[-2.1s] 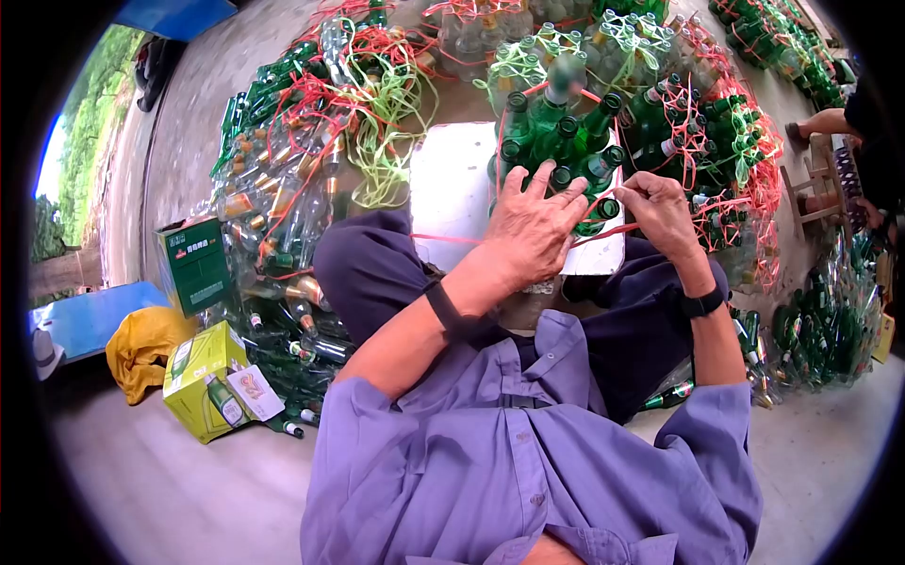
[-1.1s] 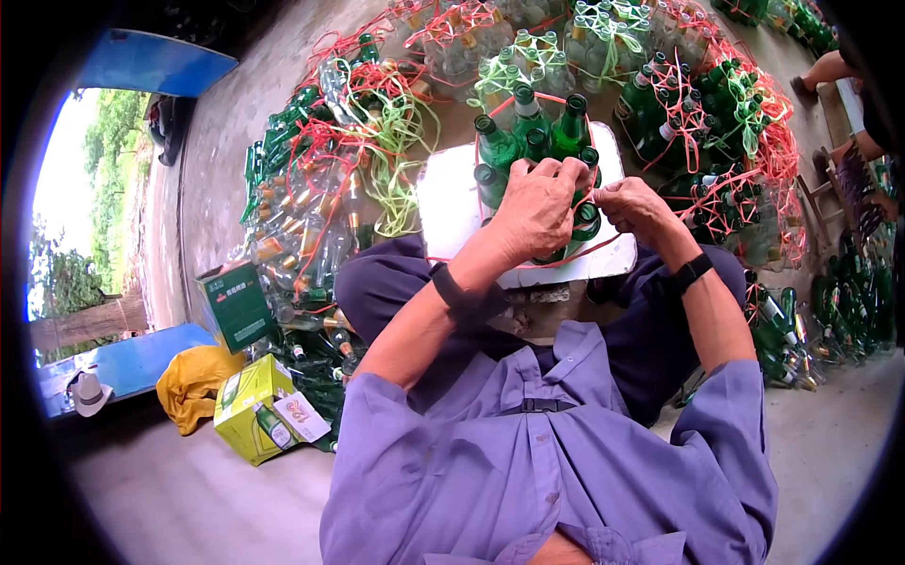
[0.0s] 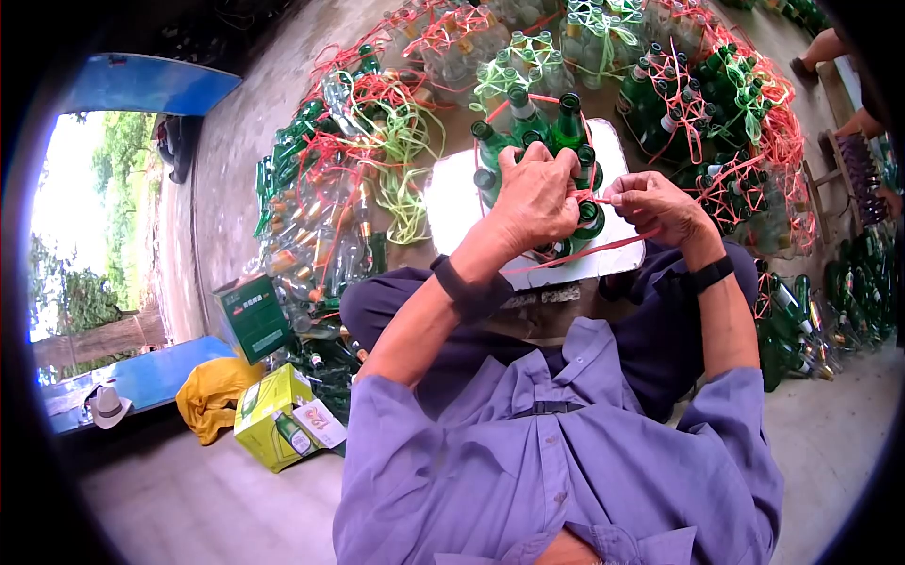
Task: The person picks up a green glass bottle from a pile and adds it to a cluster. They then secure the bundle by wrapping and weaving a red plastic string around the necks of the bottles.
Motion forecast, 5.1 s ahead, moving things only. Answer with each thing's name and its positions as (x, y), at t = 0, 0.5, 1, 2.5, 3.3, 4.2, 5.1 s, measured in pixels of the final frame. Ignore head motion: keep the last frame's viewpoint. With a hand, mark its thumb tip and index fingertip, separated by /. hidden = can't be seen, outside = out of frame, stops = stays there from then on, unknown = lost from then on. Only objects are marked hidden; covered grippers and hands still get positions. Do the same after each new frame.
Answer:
red plastic string: (591, 199) (595, 194) (569, 199) (565, 205) (585, 203) (598, 200) (578, 206)
left hand: (567, 197)/(571, 172) (568, 196)/(570, 171) (540, 195)/(536, 178) (514, 187)/(525, 182) (569, 221)/(591, 194) (563, 223)/(582, 191) (501, 303)/(497, 271)
right hand: (616, 193)/(623, 202) (624, 189)/(628, 199) (594, 191)/(594, 201) (598, 199)/(613, 211) (605, 201)/(618, 215) (613, 196)/(632, 204) (618, 183)/(640, 196)

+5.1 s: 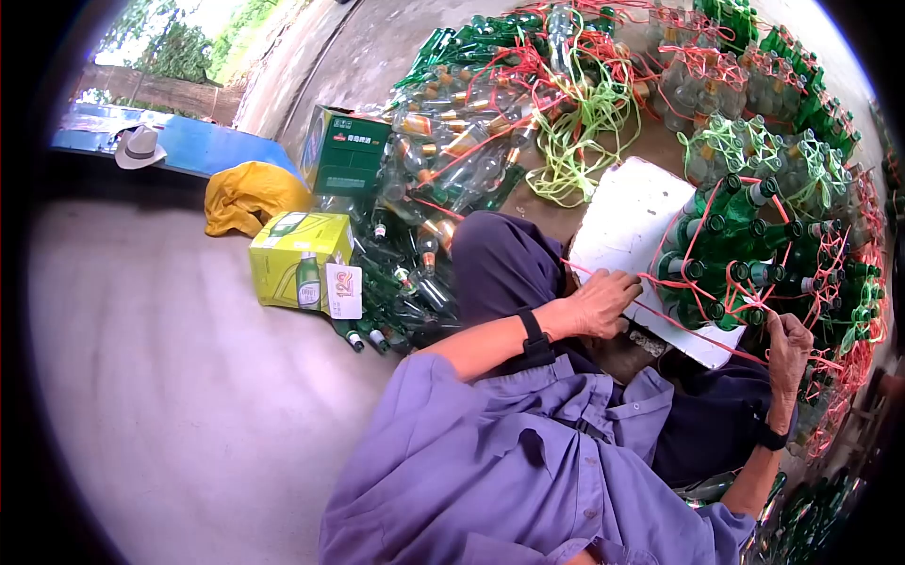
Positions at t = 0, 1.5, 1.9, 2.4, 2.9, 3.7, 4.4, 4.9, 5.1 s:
bundle of green glass bottles: (721, 251) (733, 253) (752, 248) (749, 247) (743, 238) (749, 241) (740, 253) stops
red plastic string: (738, 299) (742, 298) (763, 303) (754, 305) (769, 295) (759, 295) (742, 296) stops
left hand: (621, 320)/(638, 292) (617, 364)/(629, 355) (741, 318)/(772, 289) (734, 308)/(771, 319) (738, 314)/(768, 315) (737, 314)/(765, 314) (768, 287)/(761, 273) (761, 285)/(762, 275) (767, 291)/(765, 276)
right hand: (774, 309)/(777, 330) (770, 313)/(771, 326) (777, 308)/(779, 323) (770, 314)/(776, 332) (789, 295)/(793, 290) (785, 263)/(784, 273) (768, 255)/(772, 275) (763, 250)/(767, 266) (768, 250)/(772, 275)

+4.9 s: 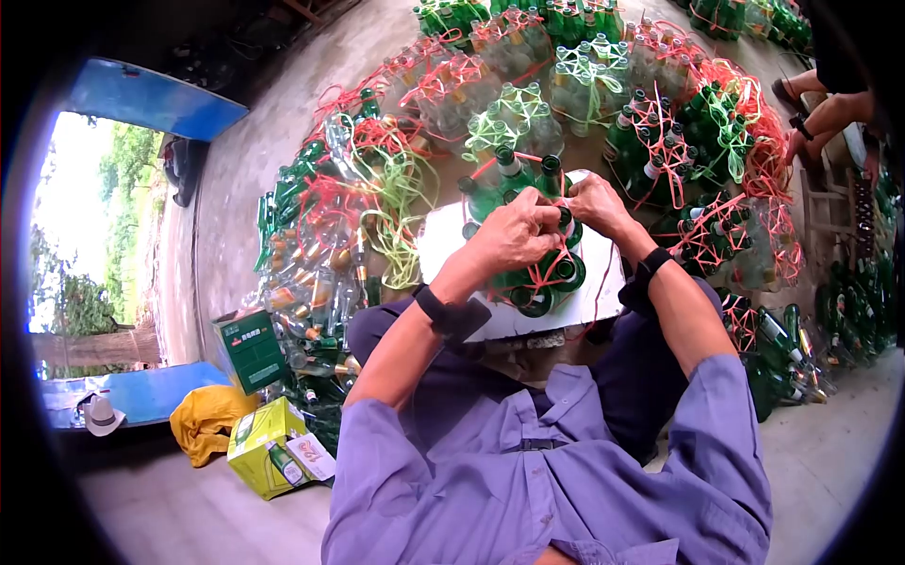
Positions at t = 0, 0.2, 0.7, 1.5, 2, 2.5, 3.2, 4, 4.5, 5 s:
bundle of green glass bottles: (526, 229) (526, 228) (526, 233) (524, 228) (520, 223) (524, 232) (519, 239) (491, 243) stops
red plastic string: (549, 260) (550, 256) (546, 243) (547, 217) (558, 212) (565, 222) (554, 241) (524, 261) stops
left hand: (553, 237)/(550, 228) (559, 238)/(548, 228) (527, 209)/(518, 196) (495, 186)/(495, 181) (554, 256)/(533, 210) (528, 283)/(544, 246) (487, 275)/(431, 223) (451, 257)/(403, 228) (465, 304)/(453, 277) (556, 309)/(561, 296)
right hand: (550, 201)/(574, 205) (552, 197)/(583, 207) (562, 194)/(586, 216) (578, 205)/(591, 226) (581, 210)/(596, 234) (609, 208)/(619, 226) (609, 236)/(625, 259) (574, 296)/(589, 300) (569, 300)/(591, 304) (570, 266)/(579, 291)

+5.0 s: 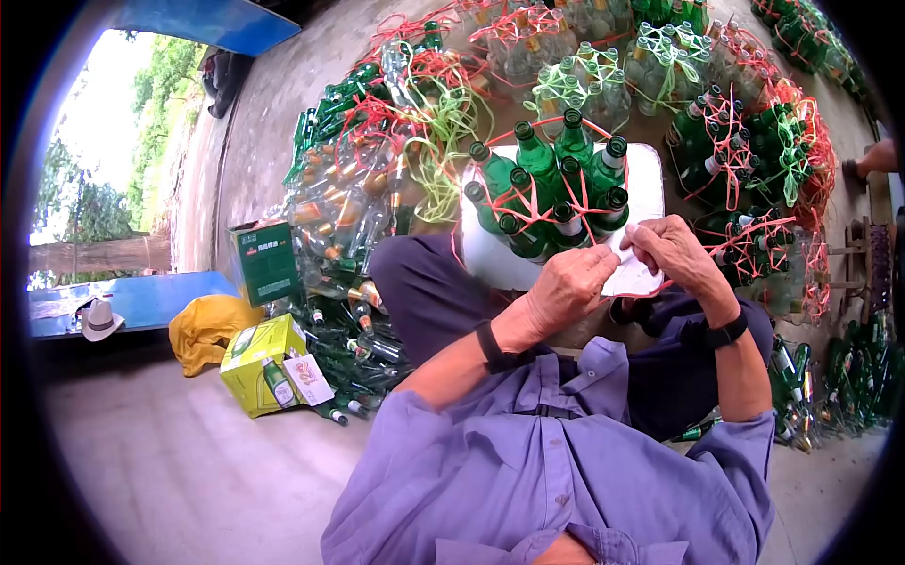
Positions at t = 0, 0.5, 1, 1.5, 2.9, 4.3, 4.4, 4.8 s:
bundle of green glass bottles: (549, 189) (550, 191) (558, 186) (554, 185) (541, 179) (562, 179) stops
red plastic string: (585, 218) (586, 216) (592, 212) (595, 212) (598, 179) (617, 180) stops
left hand: (607, 271)/(616, 259) (608, 302)/(617, 289) (577, 212)/(589, 171) (575, 215)/(586, 168) (571, 209)/(579, 170) (600, 182)/(619, 163) (601, 179)/(618, 161) (593, 179)/(599, 164)
right hand: (630, 231)/(632, 259) (605, 216)/(594, 229) (600, 219)/(606, 237) (604, 223)/(613, 239) (616, 166)/(635, 167) (607, 173)/(629, 197) (605, 172)/(628, 198) (608, 171)/(621, 191)

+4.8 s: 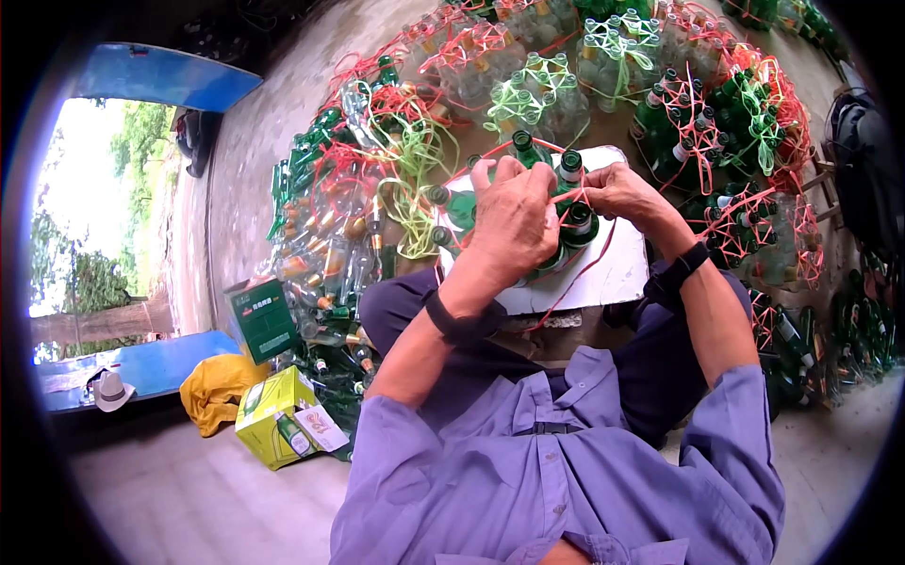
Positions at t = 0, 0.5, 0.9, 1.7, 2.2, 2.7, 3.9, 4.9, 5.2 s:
bundle of green glass bottles: (519, 209) (523, 209) (518, 211) (510, 216) (507, 222) (511, 223) (489, 210) (498, 212) (504, 214)
red plastic string: (568, 198) (556, 199) (556, 204) (558, 210) (561, 223) (567, 220) (535, 231) (560, 196) (560, 195)
left hand: (548, 203)/(551, 188) (513, 179)/(512, 170) (516, 189)/(515, 180) (537, 235)/(518, 177) (514, 248)/(522, 192) (515, 238)/(521, 191) (491, 227)/(509, 192) (540, 214)/(552, 197) (540, 212)/(549, 205)
right hand: (565, 189)/(583, 205) (568, 188)/(581, 206) (602, 201)/(615, 216) (599, 208)/(629, 223) (603, 217)/(626, 226) (601, 215)/(622, 223) (570, 204)/(589, 207) (559, 190)/(567, 195) (561, 190)/(568, 196)

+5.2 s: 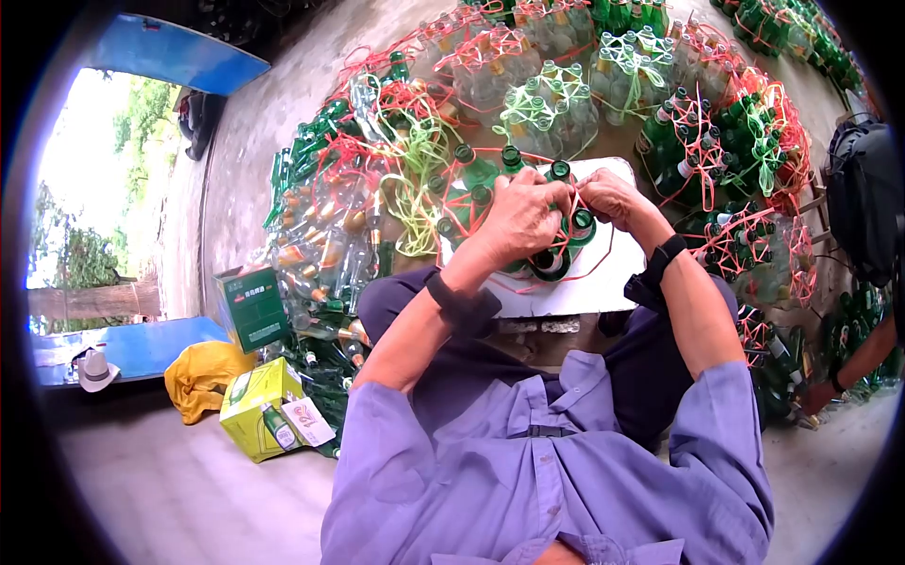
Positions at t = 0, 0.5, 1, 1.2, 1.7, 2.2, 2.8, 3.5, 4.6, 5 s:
red plastic string: (573, 201) (573, 199) (568, 205) (564, 206) (554, 210) (554, 210) (556, 211) (560, 214) (545, 221) (547, 224)
left hand: (553, 216)/(563, 209) (563, 210)/(564, 198) (551, 215)/(543, 203) (543, 216)/(538, 205) (520, 218)/(509, 207) (513, 211)/(502, 207) (513, 221)/(510, 209) (506, 233)/(536, 194) (508, 252)/(496, 209) (520, 263)/(440, 237)
right hand: (573, 196)/(579, 202) (571, 199)/(583, 211) (571, 202)/(584, 212) (571, 198)/(590, 214) (568, 200)/(585, 213) (575, 206)/(584, 214) (582, 203)/(581, 211) (590, 206)/(603, 206) (578, 196)/(602, 205) (578, 196)/(598, 204)

